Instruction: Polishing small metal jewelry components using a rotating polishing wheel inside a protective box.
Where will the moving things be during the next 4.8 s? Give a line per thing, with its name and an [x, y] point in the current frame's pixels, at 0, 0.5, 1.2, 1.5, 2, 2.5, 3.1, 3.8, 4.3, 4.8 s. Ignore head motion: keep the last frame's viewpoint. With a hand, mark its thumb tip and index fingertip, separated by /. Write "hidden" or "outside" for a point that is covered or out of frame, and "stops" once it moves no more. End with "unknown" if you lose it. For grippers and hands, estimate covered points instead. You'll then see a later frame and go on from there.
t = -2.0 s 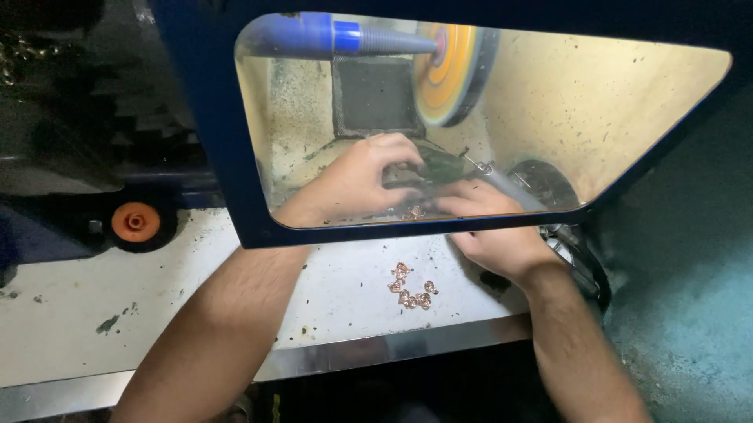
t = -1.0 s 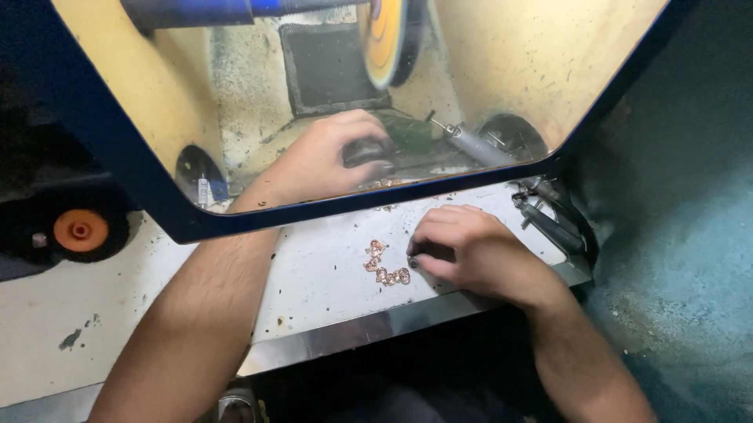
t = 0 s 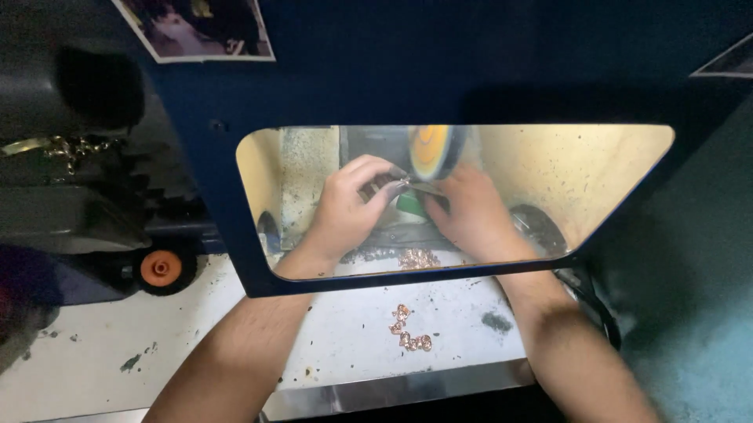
small rose-gold jewelry piece: [405, 182] [388, 163] [390, 164] [401, 183] [417, 195] [422, 185] [426, 182] [429, 185] [429, 195] [417, 188]
green polishing compound bar: [412, 206] [420, 193] [446, 181] [409, 197] hidden hidden hidden hidden hidden hidden
left hand: [400, 184]/[404, 172] [384, 165]/[383, 152] [386, 170]/[386, 157] [400, 183]/[406, 175] [410, 193]/[418, 186] [423, 188]/[423, 173] [426, 183]/[422, 176] [423, 184]/[424, 179] [422, 193]/[420, 186] [409, 186]/[412, 183]
right hand: [426, 196]/[426, 180] [422, 212]/[420, 176] [446, 189]/[450, 166] [412, 207]/[421, 190] [421, 202]/[421, 189] [434, 186]/[425, 192] [432, 186]/[433, 186] [430, 183]/[439, 187] [430, 199]/[437, 190] [410, 191]/[415, 171]

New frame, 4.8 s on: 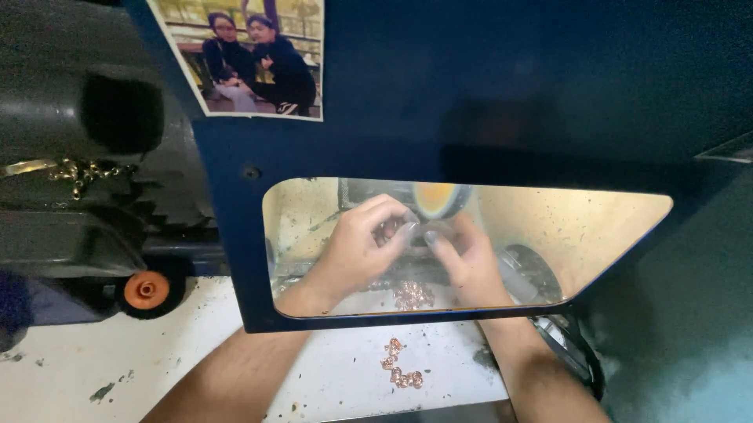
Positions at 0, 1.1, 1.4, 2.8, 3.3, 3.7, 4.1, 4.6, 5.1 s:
left hand: [414, 226]/[417, 223] [421, 220]/[424, 213] [418, 217]/[420, 211] [416, 226]/[417, 219] [417, 214]/[418, 207] [420, 223]/[420, 214] [415, 216]/[419, 209] [423, 229]/[423, 222] [418, 222]/[422, 213]
right hand: [414, 230]/[417, 208] [428, 225]/[427, 226] [424, 221]/[430, 226] [420, 234]/[415, 232] [425, 220]/[429, 228] [429, 224]/[429, 236] [423, 218]/[427, 230] [431, 221]/[427, 233] [425, 215]/[429, 225]

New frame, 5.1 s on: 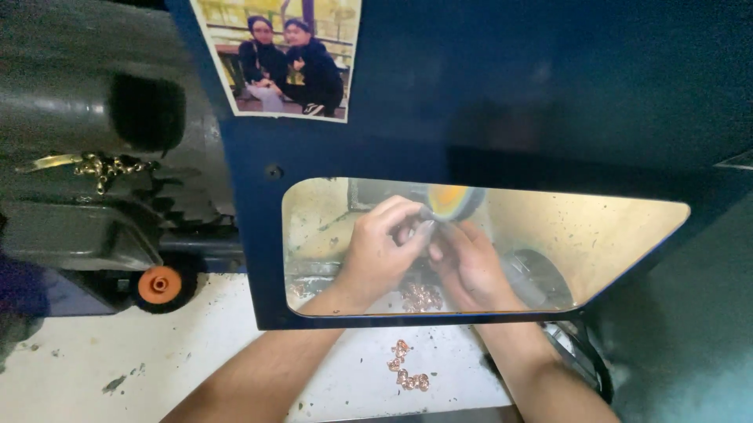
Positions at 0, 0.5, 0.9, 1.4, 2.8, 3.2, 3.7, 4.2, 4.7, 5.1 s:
small rose-gold jewelry piece: [434, 219] [436, 228] [433, 218] [436, 223] [438, 223] [438, 235] [441, 227] stops
left hand: [429, 224]/[433, 216] [429, 230]/[431, 225] [429, 219]/[431, 216] [429, 225]/[433, 220] [435, 217]/[440, 209] [426, 238]/[435, 227] [435, 230]/[439, 222] [436, 227]/[445, 218] [437, 226]/[448, 221] [442, 226]/[455, 224]
right hand: [435, 218]/[439, 228] [436, 234]/[437, 234] [437, 221]/[430, 223] [432, 226]/[431, 232] [441, 226]/[441, 231] [443, 241]/[442, 229] [444, 234]/[448, 228] [449, 223]/[450, 216] [453, 226]/[455, 219] [454, 228]/[461, 234]

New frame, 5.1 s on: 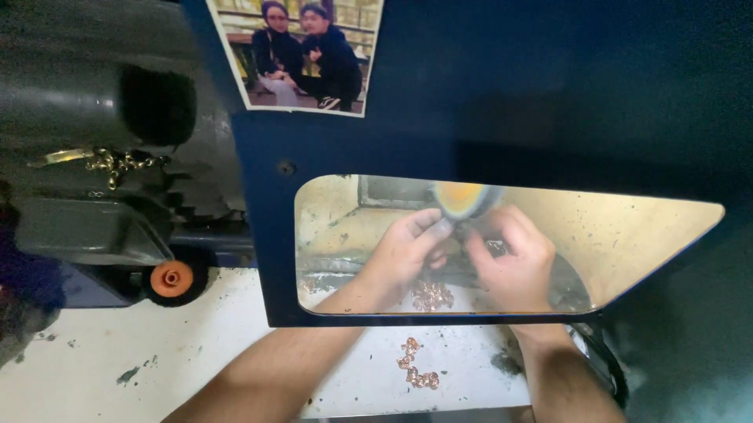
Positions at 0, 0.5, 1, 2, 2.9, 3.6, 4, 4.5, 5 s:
small rose-gold jewelry piece: [454, 223] [459, 225] [444, 212] [449, 243] [447, 240] [449, 218] stops
left hand: [454, 222]/[467, 220] [458, 224]/[463, 224] [440, 216]/[443, 213] [444, 239]/[448, 224] [443, 237]/[455, 223] [439, 214]/[441, 207] stops
right hand: [467, 224]/[474, 231] [467, 227]/[478, 234] [446, 218]/[444, 219] [447, 253]/[438, 255] [446, 250]/[435, 243] [447, 222]/[439, 228] [448, 226]/[448, 233] stops

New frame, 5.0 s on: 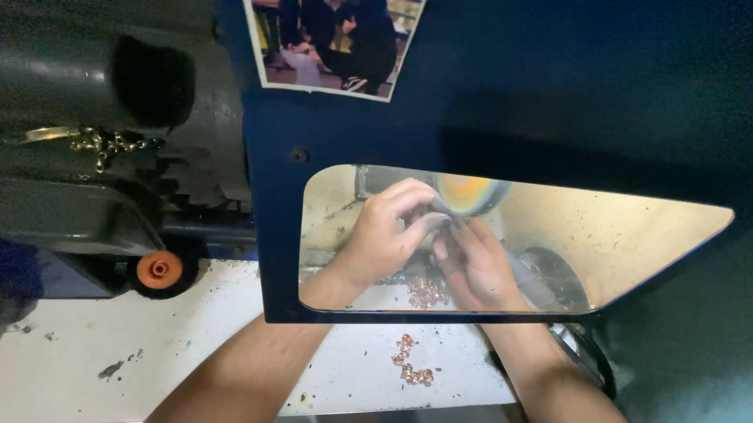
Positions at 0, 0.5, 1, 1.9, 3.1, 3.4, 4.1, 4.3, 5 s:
small rose-gold jewelry piece: [454, 220] [451, 224] [444, 208] [451, 228] [453, 217] [457, 225] [450, 223] stops
right hand: [450, 220]/[452, 227] [449, 229]/[446, 238] [448, 215]/[440, 217] [457, 229]/[443, 233] [452, 220]/[455, 227] [454, 225]/[463, 239] [446, 233]/[449, 232] [443, 229]/[454, 227] [441, 224]/[433, 219]

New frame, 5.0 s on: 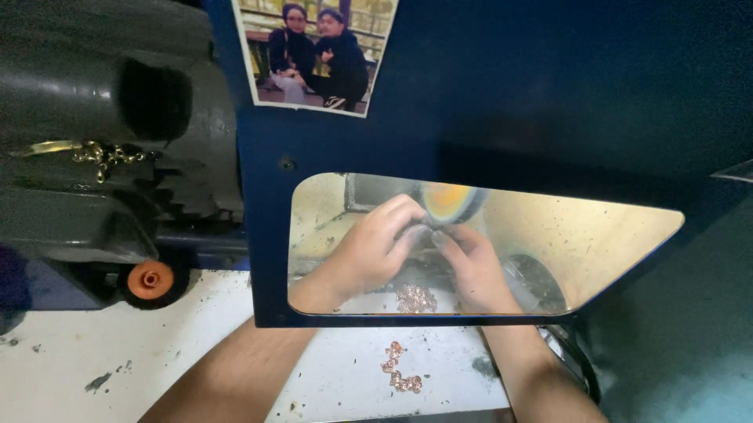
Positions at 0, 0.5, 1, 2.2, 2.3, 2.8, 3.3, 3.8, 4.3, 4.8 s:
small rose-gold jewelry piece: [432, 229] [434, 229] [436, 225] [442, 228] [451, 237] [434, 287] hidden hidden hidden hidden
small rose-gold jewelry piece: [395, 348] [395, 348] [395, 348] [395, 348] [395, 348] [395, 348] [395, 348] [395, 348] [386, 353] [386, 334]
left hand: [421, 228]/[436, 222] [422, 227]/[435, 220] [426, 224]/[428, 213] [432, 229]/[434, 223] [437, 240]/[441, 233] [403, 212]/[413, 212] [406, 217]/[417, 218] [408, 220]/[415, 220] [414, 226]/[417, 225] [419, 230]/[421, 230]
right hand: [426, 232]/[419, 227] [434, 232]/[426, 230] [444, 227]/[429, 213] [438, 228]/[441, 229] [448, 240]/[451, 239] [445, 283]/[430, 279] [427, 314]/[423, 284] [415, 347]/[401, 333] [401, 349]/[392, 348] [397, 327]/[401, 328]

